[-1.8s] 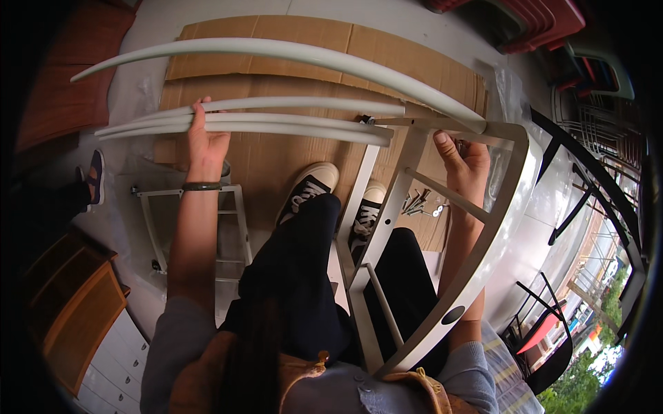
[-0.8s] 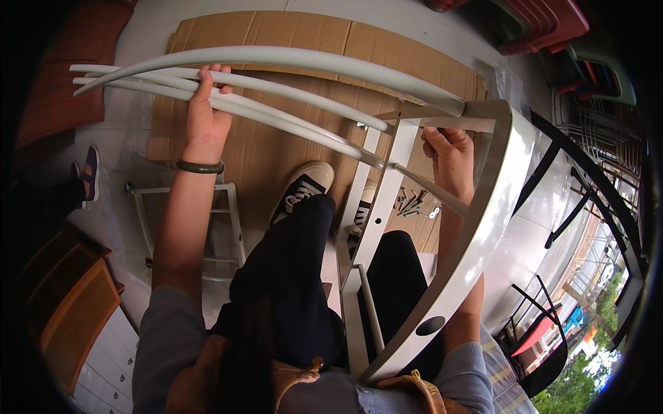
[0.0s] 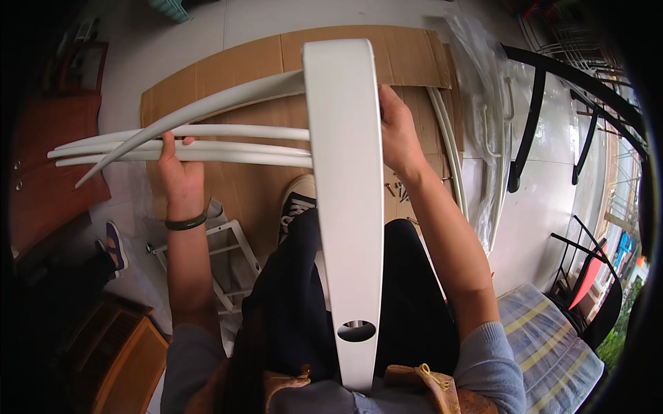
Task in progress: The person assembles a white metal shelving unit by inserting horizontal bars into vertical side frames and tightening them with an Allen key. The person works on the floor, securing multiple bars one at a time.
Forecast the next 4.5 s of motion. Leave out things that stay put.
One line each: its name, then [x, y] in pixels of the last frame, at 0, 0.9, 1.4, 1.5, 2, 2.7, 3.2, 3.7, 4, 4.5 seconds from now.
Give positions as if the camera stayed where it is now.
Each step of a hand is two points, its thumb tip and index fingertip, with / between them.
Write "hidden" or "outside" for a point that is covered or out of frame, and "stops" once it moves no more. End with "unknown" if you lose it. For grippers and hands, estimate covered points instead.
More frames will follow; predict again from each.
white metal side frame: [347, 202] [411, 204] [431, 215] [431, 214] [428, 220] [439, 229] [426, 228] [438, 229] stops
bunch of curved white metal bars: [197, 148] [236, 130] [253, 123] [253, 124] [253, 125] [206, 139] [214, 129] [216, 121] [210, 118] [213, 113]
left hand: [166, 129]/[169, 123] [230, 103]/[229, 100] [258, 102]/[260, 97] [259, 103]/[261, 98] [242, 101]/[243, 95] [163, 130]/[166, 127] [168, 116]/[173, 113] [169, 110]/[171, 110] [162, 107]/[167, 105] [168, 98]/[172, 95]
right hand: [369, 111]/[359, 104] [377, 105]/[379, 103] [397, 105]/[391, 108] [398, 106]/[392, 106] [374, 114]/[370, 99] [400, 120]/[404, 111] [397, 119]/[399, 109] [406, 125]/[408, 113] stops

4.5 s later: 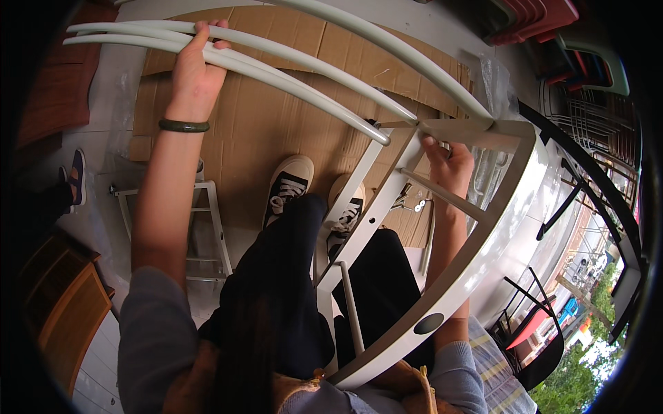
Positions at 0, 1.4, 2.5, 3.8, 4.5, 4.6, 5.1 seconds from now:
bunch of curved white metal bars: [240, 58] [253, 51] [252, 53] [251, 53] [255, 52] stops
left hand: [202, 23]/[207, 22] [213, 17]/[216, 13] [210, 16]/[214, 14] [205, 17]/[210, 17] [212, 15]/[218, 13] stops
right hand: [427, 141]/[432, 130] [445, 138]/[434, 145] [446, 128]/[436, 145] [440, 132]/[432, 139] [443, 129]/[433, 143] [445, 128]/[435, 145] [443, 133]/[434, 144]

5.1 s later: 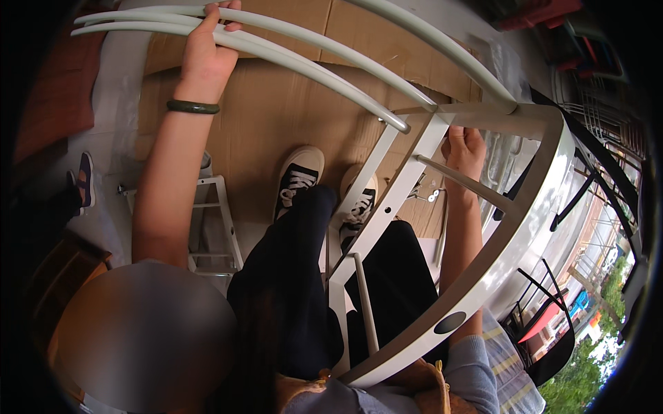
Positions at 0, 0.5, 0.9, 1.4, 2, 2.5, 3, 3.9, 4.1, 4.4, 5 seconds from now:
white metal side frame: [445, 235] [446, 234] [446, 237] [445, 238] [431, 228] [300, 161] [284, 155] [295, 159] [302, 164] [300, 162] [304, 167]
bunch of curved white metal bars: [259, 41] [260, 43] [261, 43] [258, 46] [260, 49] [222, 45] [219, 46] [227, 49] [230, 50] [230, 47] [234, 46]
Allen key: hidden hidden hidden hidden hidden [415, 178] [429, 160] [450, 149] [445, 148] [448, 152] [443, 144]
left hand: [210, 8]/[216, 7] [210, 11]/[214, 9] [209, 10]/[219, 10] [206, 15]/[211, 12] [209, 13]/[213, 13] [199, 12]/[212, 11] [194, 14]/[207, 14] [197, 16]/[207, 17] [197, 13]/[209, 13] stops
right hand: [458, 120]/[449, 131] [455, 121]/[448, 125] [457, 118]/[448, 135] [453, 122]/[449, 118] [446, 145]/[438, 149] [414, 186]/[415, 185] [435, 156]/[437, 151] [461, 129]/[453, 129] [461, 135]/[448, 126] [452, 151]/[463, 131] [449, 153]/[428, 149]

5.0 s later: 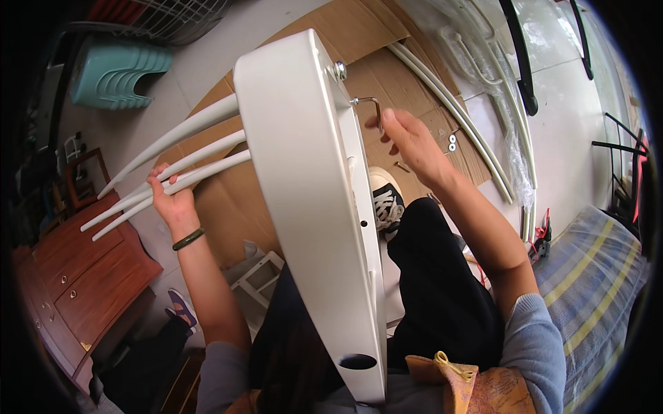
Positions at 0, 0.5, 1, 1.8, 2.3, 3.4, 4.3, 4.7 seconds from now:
white metal side frame: [313, 210] [306, 202] [318, 208] [315, 209] [318, 210] [327, 207] [308, 213] [314, 212]
Allen key: [378, 112] [376, 82] [381, 115] [378, 112] [371, 90] [383, 118] [373, 105] [388, 121]
right hand: [386, 116]/[374, 126] [364, 85]/[382, 72] [386, 142]/[378, 143] [384, 121]/[377, 131] [363, 61]/[365, 72] [387, 157]/[390, 149] [379, 116]/[381, 116] [383, 106]/[377, 118]

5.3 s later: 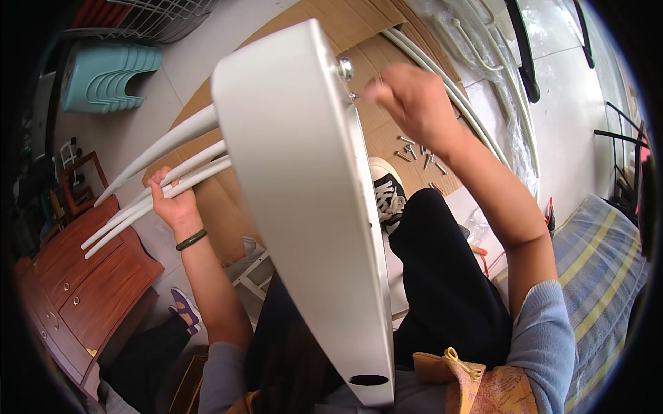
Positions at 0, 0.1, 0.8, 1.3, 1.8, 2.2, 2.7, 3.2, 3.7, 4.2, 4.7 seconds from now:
white metal side frame: [309, 207] [313, 207] [303, 209] [293, 218] [291, 217] [311, 213] [335, 303] [344, 359] [334, 337] [352, 334] [369, 214]
bunch of curved white metal bars: [191, 176] [191, 174] [188, 179] [165, 191] [170, 186] [186, 179] [197, 179] [132, 214] [127, 205] [167, 177] [150, 187]
Allen key: [373, 91] [367, 74] [362, 99] [368, 121] [370, 110] [366, 80] [415, 402] [358, 364] [393, 378] [525, 370] [487, 77]
left hand: [150, 179]/[155, 181] [150, 178]/[156, 180] [149, 179]/[155, 180] [144, 182]/[153, 176] [143, 182]/[153, 173] [153, 179]/[160, 175] [163, 177]/[164, 167] [93, 213]/[92, 182] [124, 185]/[132, 177] [116, 164]/[125, 154] [89, 179]/[90, 160]
right hand: [368, 89]/[383, 89] [354, 60]/[371, 90] [363, 102]/[367, 100] [373, 139]/[370, 100] [364, 115]/[371, 98] [361, 87]/[373, 89] [353, 377]/[382, 338] [322, 369]/[341, 336] [327, 379]/[344, 336] outside/[419, 366] [440, 62]/[455, 40]

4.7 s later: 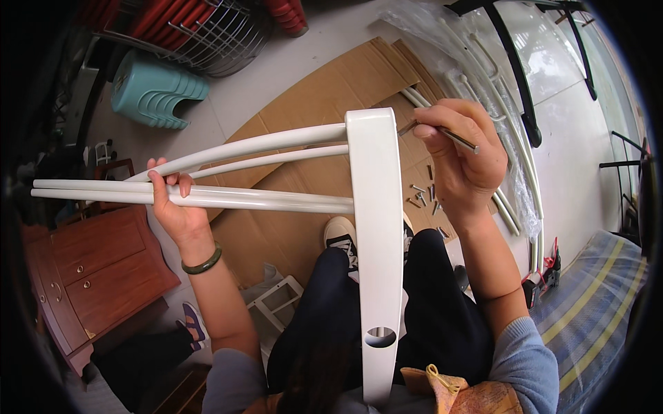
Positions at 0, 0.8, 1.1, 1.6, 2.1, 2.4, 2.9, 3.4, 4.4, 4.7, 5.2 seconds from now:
white metal side frame: [377, 243] [373, 241] [372, 242] [375, 240] [373, 240] [368, 241] [367, 242] [344, 245] [318, 251] [333, 249] [345, 248]
bunch of curved white metal bars: [202, 197] [205, 198] [204, 200] [206, 201] [208, 200] [207, 201] [209, 202] [203, 202] [201, 210] [198, 205] [198, 206]
Allen key: [448, 132] [433, 112] [405, 87] [410, 157] [413, 96] [402, 126] [419, 97] [400, 132] [390, 149] [416, 145] [427, 114]
left hand: [150, 175]/[153, 161] [156, 175]/[160, 164] [157, 176]/[161, 166] [160, 176]/[165, 168] [161, 176]/[166, 167] [162, 177]/[167, 168] [163, 179]/[168, 171] [162, 181]/[169, 172] [157, 184]/[164, 177] [161, 181]/[167, 172] [164, 181]/[168, 172]
right hand: [418, 126]/[425, 112] [410, 128]/[420, 119] [406, 98]/[398, 69] [406, 196]/[407, 184] [410, 74]/[417, 59] [401, 124]/[383, 123] [437, 143]/[410, 105] [399, 157]/[387, 143] [400, 154]/[401, 152] [417, 150]/[416, 146] [421, 130]/[423, 116]

